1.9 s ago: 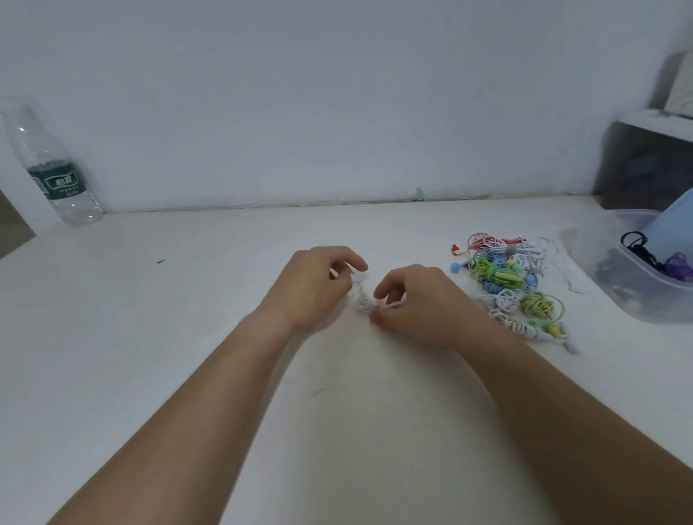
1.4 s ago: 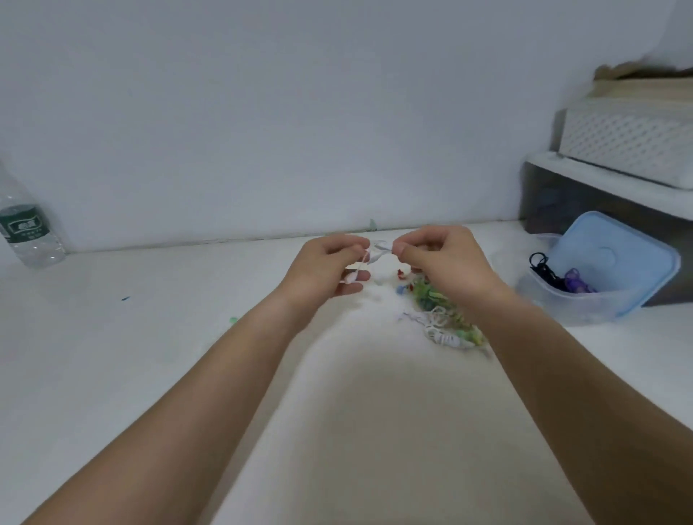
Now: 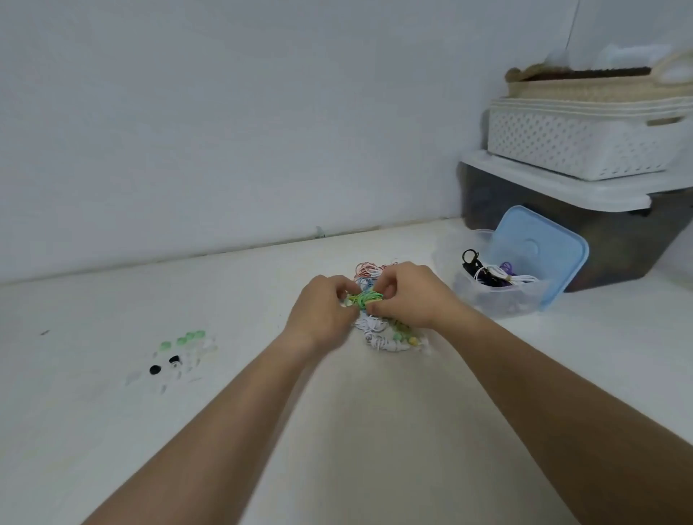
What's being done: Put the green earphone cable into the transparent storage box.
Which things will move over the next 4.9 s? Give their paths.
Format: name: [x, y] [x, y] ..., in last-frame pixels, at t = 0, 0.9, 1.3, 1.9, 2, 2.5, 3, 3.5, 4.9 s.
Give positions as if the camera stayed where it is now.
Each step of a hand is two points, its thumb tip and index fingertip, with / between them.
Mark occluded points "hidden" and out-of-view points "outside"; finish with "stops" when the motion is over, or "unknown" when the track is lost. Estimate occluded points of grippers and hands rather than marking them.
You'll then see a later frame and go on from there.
green earphone cable: [365, 299] [336, 234] [293, 299] [263, 343] [264, 342] [259, 338] [254, 338] [256, 339] [255, 344]
green ear tip: [199, 333] [199, 333] [199, 333] [199, 333] [199, 333] [199, 333] hidden hidden [226, 303]
left hand: [355, 308]/[361, 293] [327, 280]/[339, 265] [251, 305]/[258, 296] [228, 303]/[229, 298] [226, 302]/[226, 297] [188, 313]/[196, 315] [206, 328]/[207, 330] [193, 296]/[193, 292] [219, 307]/[215, 294]
right hand: [369, 308]/[376, 295] [359, 225]/[359, 230] [316, 287]/[320, 291] [241, 295]/[227, 302] [236, 297]/[225, 308] [245, 296]/[244, 290] [243, 303]/[242, 297] [239, 304]/[241, 297] [236, 302]/[231, 298]

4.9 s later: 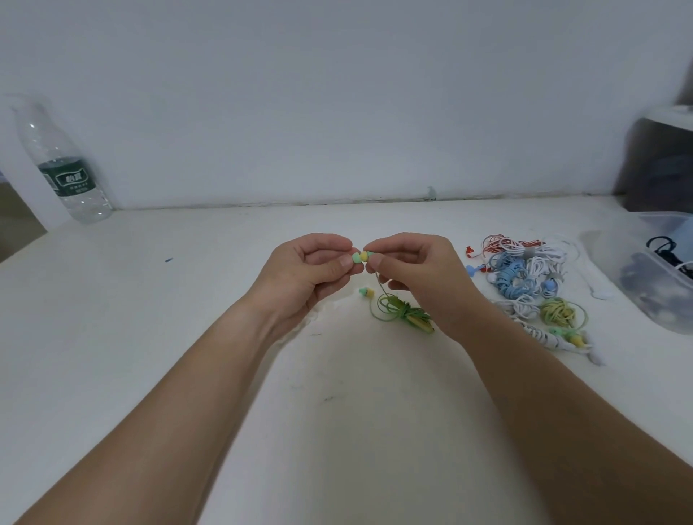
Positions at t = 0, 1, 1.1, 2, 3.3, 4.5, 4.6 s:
green earphone cable: [403, 311] [403, 312] [403, 312] [403, 312] [389, 301] [397, 307] [398, 308]
green ear tip: [356, 258] [362, 261] [361, 261] [392, 260] hidden hidden hidden
left hand: [352, 262]/[350, 247] [354, 266]/[356, 252] [353, 266]/[356, 252] [362, 283]/[368, 280] [303, 285]/[307, 288] [347, 262]/[353, 250] [347, 263]/[353, 251]
right hand: [372, 258]/[366, 253] [375, 264]/[367, 253] [375, 264]/[368, 254] [395, 259]/[400, 258] [371, 264]/[367, 261] [374, 257]/[368, 255] [373, 258]/[369, 255]

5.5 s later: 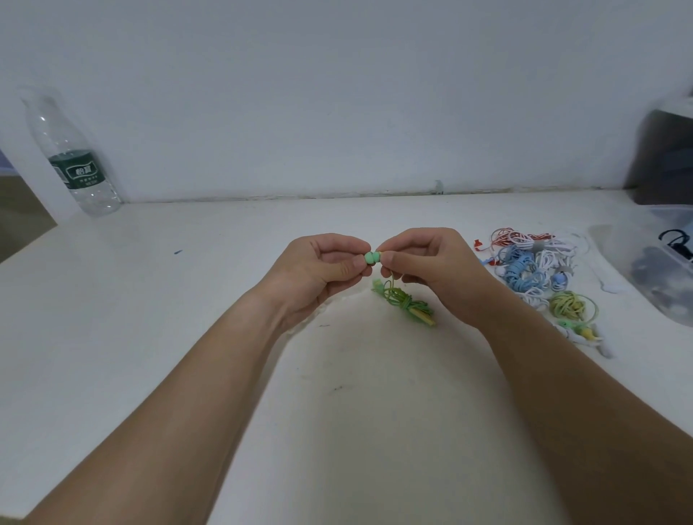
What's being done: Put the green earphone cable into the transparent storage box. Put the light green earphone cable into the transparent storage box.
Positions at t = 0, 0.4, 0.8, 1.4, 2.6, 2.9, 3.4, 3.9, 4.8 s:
green earphone cable: [407, 303] [408, 304] [408, 306] [409, 305] [407, 307] [407, 306] [498, 263] outside outside
green ear tip: [378, 285] [378, 285] [373, 288] [373, 288] [372, 274] [371, 270] hidden hidden hidden
green ear tip: [370, 258] [372, 260] [373, 262] [376, 256] [393, 245] [399, 243] [518, 184] outside hidden
left hand: [362, 266]/[367, 251] [364, 268]/[369, 252] [364, 269]/[369, 254] [368, 264]/[372, 251] [366, 281]/[378, 276] [376, 274]/[383, 260] [461, 198]/[480, 189] outside [551, 308]/[560, 302]
right hand: [385, 258]/[378, 256] [384, 261]/[377, 258] [383, 262]/[378, 259] [386, 257]/[377, 254] [394, 244]/[393, 245] [400, 248]/[399, 244] [520, 187]/[518, 186] outside [585, 307]/[597, 304]

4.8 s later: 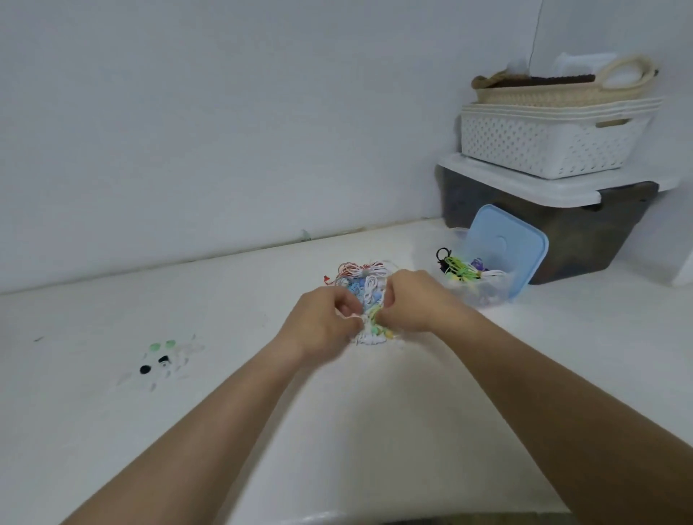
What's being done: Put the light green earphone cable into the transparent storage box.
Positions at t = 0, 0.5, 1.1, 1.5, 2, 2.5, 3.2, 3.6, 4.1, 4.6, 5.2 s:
light green earphone cable: [375, 318] [371, 277] [283, 276] [252, 338] [231, 349] [242, 341] [259, 339] [245, 342] stops
green ear tip: [170, 343] [170, 343] [170, 343] [170, 343] [170, 343] [170, 343] [188, 315] [200, 298] [201, 302] [203, 306] [204, 312]
left hand: [359, 321]/[361, 316] [368, 334]/[361, 328] [268, 293]/[274, 289] [232, 339]/[232, 325] [210, 314]/[208, 301] [171, 322]/[174, 328] [175, 306]/[179, 299] [194, 309]/[194, 295] [197, 309]/[195, 297] [197, 312]/[196, 302] [197, 318]/[204, 307]
right hand: [383, 315]/[392, 311] [374, 279]/[375, 266] [283, 276]/[285, 268] [261, 339]/[267, 334] [221, 308]/[219, 309] [236, 295]/[233, 297] [232, 300]/[226, 296] [218, 299]/[211, 295] [219, 301]/[215, 298] [219, 305]/[216, 304] [218, 312]/[213, 311]

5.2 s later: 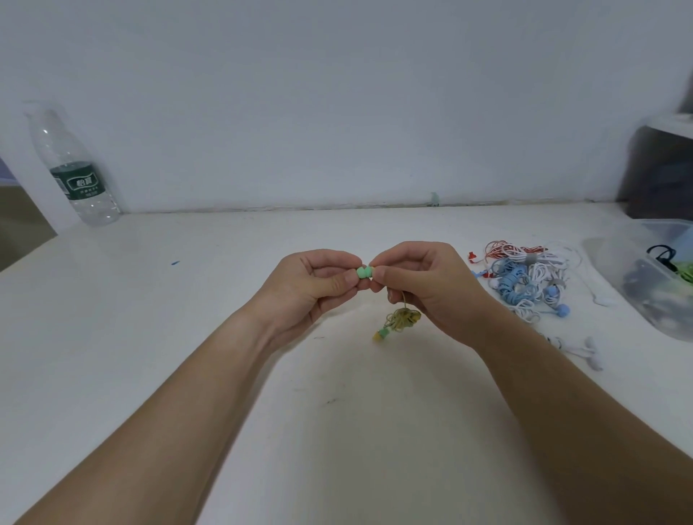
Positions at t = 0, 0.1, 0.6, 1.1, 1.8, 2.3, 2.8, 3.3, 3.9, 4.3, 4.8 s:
light green earphone cable: [402, 318] [404, 317] [405, 320] [403, 322] [399, 320] [399, 321] [407, 318] [409, 308] [393, 318] [385, 316] [377, 320]
green ear tip: [362, 272] [363, 273] [364, 276] [367, 274] [370, 271] [373, 264] [384, 255] [399, 236] [390, 274] [385, 298] [378, 327]
left hand: [357, 278]/[360, 264] [356, 279]/[360, 265] [357, 282]/[363, 267] [360, 278]/[363, 266] [361, 273]/[368, 265] [365, 266]/[372, 265] [371, 265]/[375, 274] [391, 314]/[386, 313] [372, 289]/[371, 280] [349, 273]/[347, 268] [282, 261]/[292, 260]
right hand: [375, 275]/[371, 272] [376, 277]/[372, 274] [378, 278]/[370, 273] [379, 277]/[370, 274] [380, 274]/[374, 271] [383, 268]/[375, 264] [393, 259]/[383, 257] [405, 242]/[396, 238] [389, 268]/[376, 270] [366, 277]/[363, 280] [365, 271]/[361, 271]

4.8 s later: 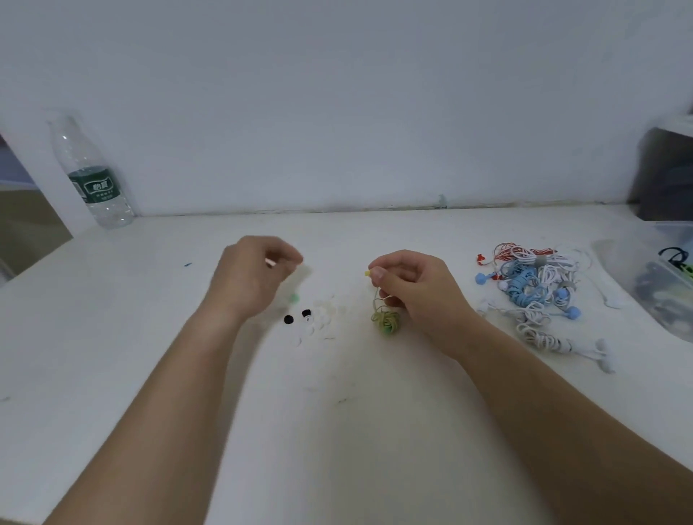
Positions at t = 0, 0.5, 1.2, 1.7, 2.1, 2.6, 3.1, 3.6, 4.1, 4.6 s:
green ear tip: [388, 328] [386, 326] hidden hidden hidden [393, 300] stops
green ear tip: [293, 298] [322, 287] [366, 271] [367, 270] [367, 274] [367, 277] [368, 277] stops
left hand: [292, 263]/[302, 262] [294, 294]/[300, 294] [359, 275]/[361, 269] [362, 278]/[362, 271] [361, 280]/[362, 272] [363, 284]/[368, 274] stops

